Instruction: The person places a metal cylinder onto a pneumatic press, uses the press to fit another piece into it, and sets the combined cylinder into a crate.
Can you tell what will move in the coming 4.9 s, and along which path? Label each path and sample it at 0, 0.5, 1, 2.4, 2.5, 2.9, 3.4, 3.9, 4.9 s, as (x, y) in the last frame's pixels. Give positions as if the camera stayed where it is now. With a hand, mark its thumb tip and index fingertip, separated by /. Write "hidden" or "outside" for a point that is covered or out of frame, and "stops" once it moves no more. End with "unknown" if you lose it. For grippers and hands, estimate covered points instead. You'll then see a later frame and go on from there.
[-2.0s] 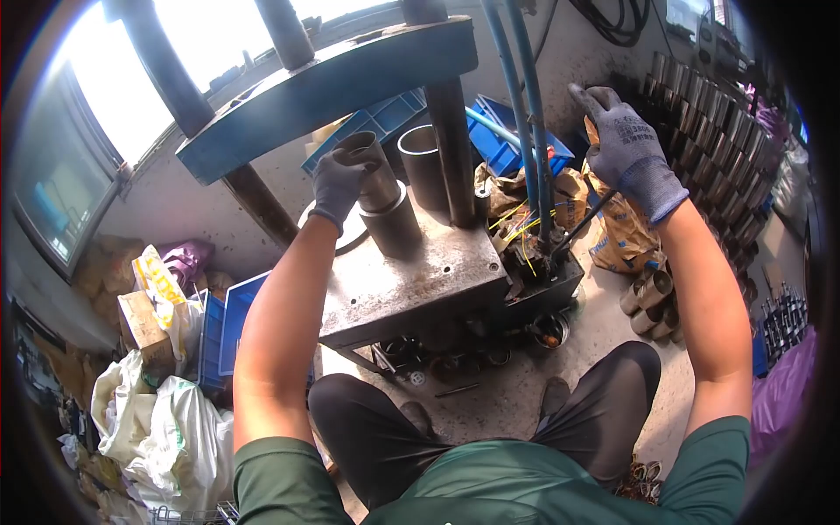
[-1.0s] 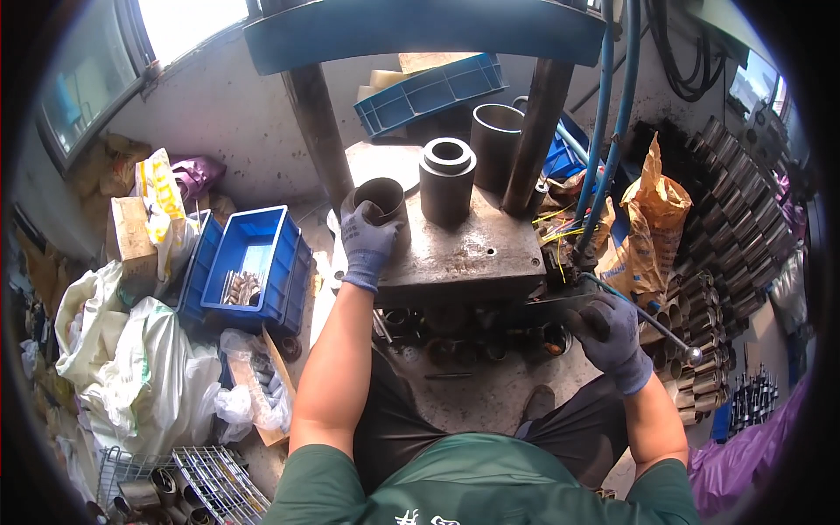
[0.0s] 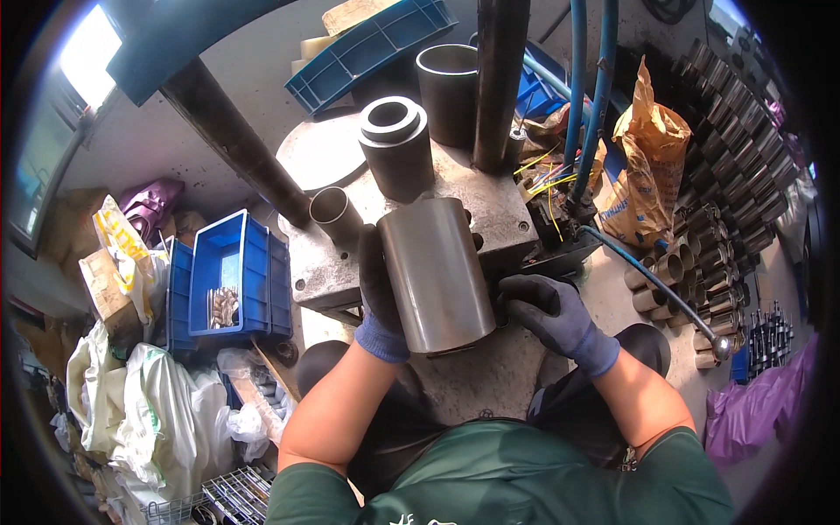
steel motor shell: (434, 276) (522, 294) (574, 312) (696, 292) (701, 298) (701, 295) (701, 295) hidden hidden
thick steel pusher sleeve: (390, 117) (390, 117) (390, 117) (390, 117) (390, 117) (390, 117) (390, 117) (390, 117) (482, 149)
wide steel die cylinder: (399, 160) (399, 160) (399, 160) (399, 160) (399, 160) (399, 160) (399, 160) (399, 160) (437, 167)
left hand: (364, 232)/(444, 212) (522, 346)/(493, 230) (512, 322)/(525, 274) (408, 372)/(415, 345) (403, 357)/(407, 341) (406, 363)/(414, 341) (445, 363)/(443, 338) (471, 230)/(475, 219) (367, 180)/(368, 176)
right hand: (513, 309)/(503, 285) (554, 292)/(532, 274) (603, 310)/(587, 289) (688, 279)/(685, 282) (695, 278)/(693, 280) (687, 265)/(683, 269) (644, 312)/(643, 310) (593, 310)/(585, 280) (465, 164)/(472, 118)

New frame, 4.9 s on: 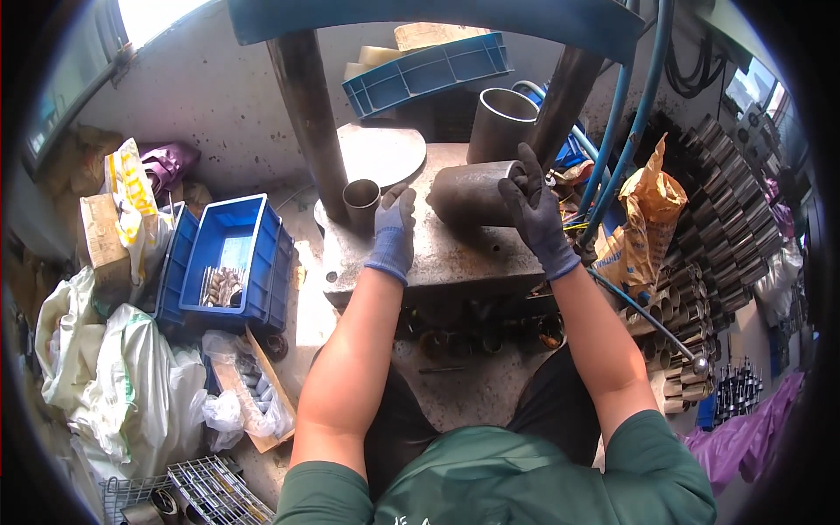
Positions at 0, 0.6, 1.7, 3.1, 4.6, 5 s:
thick steel pusher sleeve: (517, 186) (551, 224) (547, 258) (532, 219) stops
wide steel die cylinder: (472, 194) (502, 215) (458, 205) (437, 179) stops
wire-wound stator: hidden (436, 207) (374, 255) (378, 254) (641, 394) (579, 487)
left hand: (409, 192)/(407, 189) (445, 220)/(433, 190) (527, 225)/(519, 197) (361, 215)/(363, 212) (474, 358)/(490, 335) (451, 365)/(465, 345)
right hand: (501, 196)/(514, 159) (542, 205)/(534, 192) (569, 242)/(556, 241) (566, 223)/(571, 221) (645, 388)/(650, 383) (583, 479)/(588, 477)

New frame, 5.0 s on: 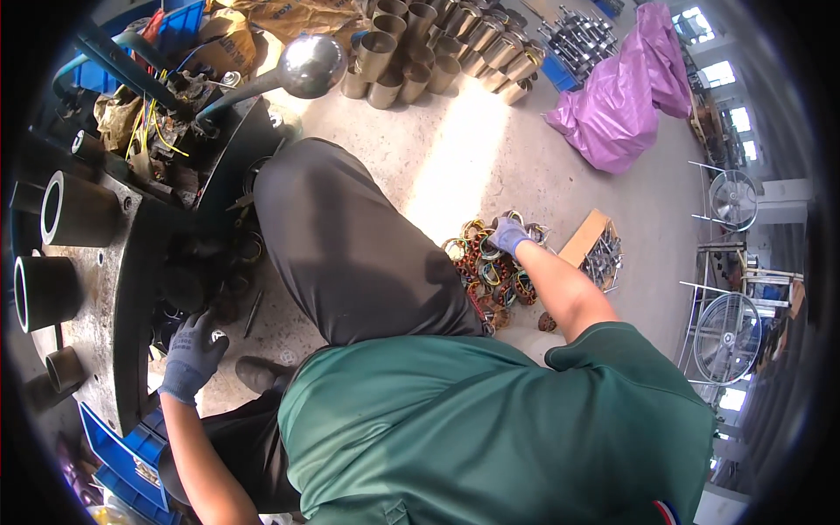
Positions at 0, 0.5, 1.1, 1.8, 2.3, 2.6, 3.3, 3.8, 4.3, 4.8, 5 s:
wire-wound stator: (496, 240) (475, 238) hidden hidden hidden hidden hidden hidden hidden hidden hidden
left hand: (220, 343)/(211, 311) (220, 345)/(210, 316) (220, 326)/(204, 306) (151, 350)/(121, 330) outside outside outside unknown
right hand: (489, 236)/(493, 228) (482, 244)/(489, 236) (371, 103)/(368, 97) (210, 237)/(203, 241) (224, 261)/(218, 255) (231, 257)/(220, 251) (226, 296)/(218, 295) (184, 299)/(177, 299) (164, 319)/(159, 302) (163, 310)/(159, 308) (161, 309)/(157, 310)

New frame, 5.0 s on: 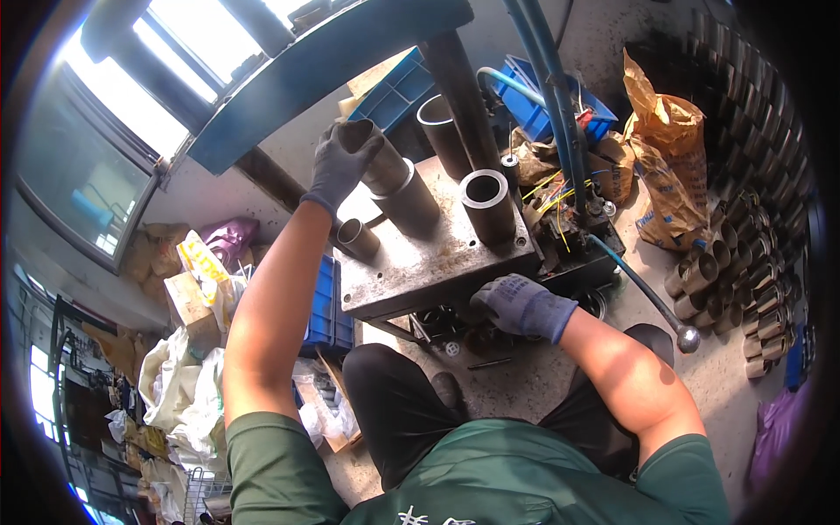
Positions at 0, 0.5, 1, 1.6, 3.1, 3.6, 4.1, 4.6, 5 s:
small steel tube: (357, 239) (357, 239) (357, 239) (357, 239) (376, 239) (376, 235) (386, 234) stops
thick steel pusher sleeve: (488, 205) (488, 205) (488, 205) (488, 205) (488, 205) (508, 200) (425, 189) (363, 101) (362, 100)
press lever with ball knob: (642, 283) (642, 283) (642, 283) (625, 252) (573, 266) (605, 284) (605, 284) hidden hidden
left hand: (375, 140)/(353, 130) (385, 128)/(372, 113) (392, 130)/(375, 116) (396, 134)/(387, 113) (387, 241)/(375, 243) (396, 237)/(368, 211) stops
right hand: (485, 312)/(480, 308) (495, 322)/(487, 308) (534, 373)/(512, 344) (665, 240)/(661, 211) (591, 321)/(581, 260) (493, 217)/(528, 177) (434, 195)/(464, 143) (357, 100)/(369, 64) (349, 102)/(378, 59)

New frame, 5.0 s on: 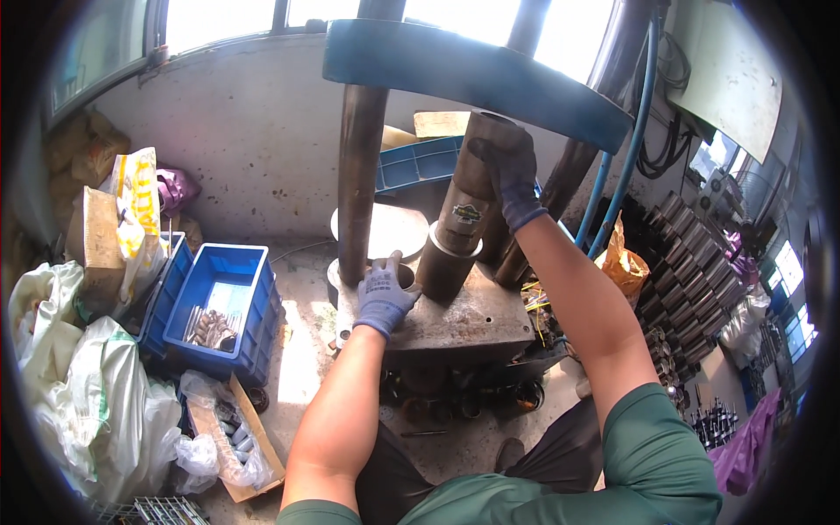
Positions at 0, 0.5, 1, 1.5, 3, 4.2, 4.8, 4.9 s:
small steel tube: (402, 278) (404, 278) (388, 281) (386, 264) (486, 93) (483, 100) (476, 110) (475, 112)
press lever with ball knob: hidden hidden (603, 355) (617, 338) (613, 315) (594, 384) stops
left hand: (419, 287)/(397, 251) (419, 289)/(395, 250) (404, 298)/(382, 270) (394, 266)/(385, 251) (501, 124)/(472, 87) (510, 123)/(457, 103) (502, 132)/(450, 112) (501, 133)/(449, 113)
right hand: (470, 147)/(504, 130) (482, 167)/(502, 145) (623, 359)/(627, 353) (656, 320)/(660, 308) (640, 258)/(640, 261) (604, 438)/(617, 438) stops

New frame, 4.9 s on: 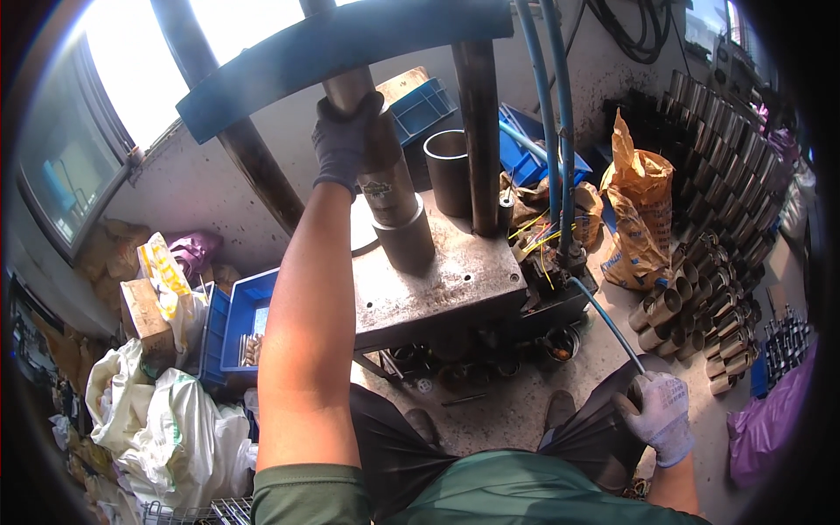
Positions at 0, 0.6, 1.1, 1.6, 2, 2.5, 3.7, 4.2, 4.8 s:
small steel tube: (348, 91) (354, 103) (356, 107) (356, 106) (359, 107) (363, 117) (370, 140) (369, 144) (368, 149)
press lever with ball knob: (610, 327) (611, 326) (607, 267) (601, 315) (605, 328) (606, 329) (610, 322) (605, 313) (612, 322)
left hand: (380, 96)/(337, 102) (385, 107)/(343, 111) (387, 111)/(345, 115) (386, 113)/(346, 117) (389, 113)/(348, 116) (391, 122)/(353, 120) (395, 142)/(359, 140) (394, 145)/(358, 141) (395, 146)/(355, 134)
right hand: (615, 400)/(639, 397) (615, 400)/(640, 397) (643, 227)/(640, 170) (632, 379)/(637, 357) (620, 403)/(636, 399) (620, 400)/(638, 398) (624, 398)/(645, 388) (629, 405)/(637, 385) (633, 393)/(638, 365)

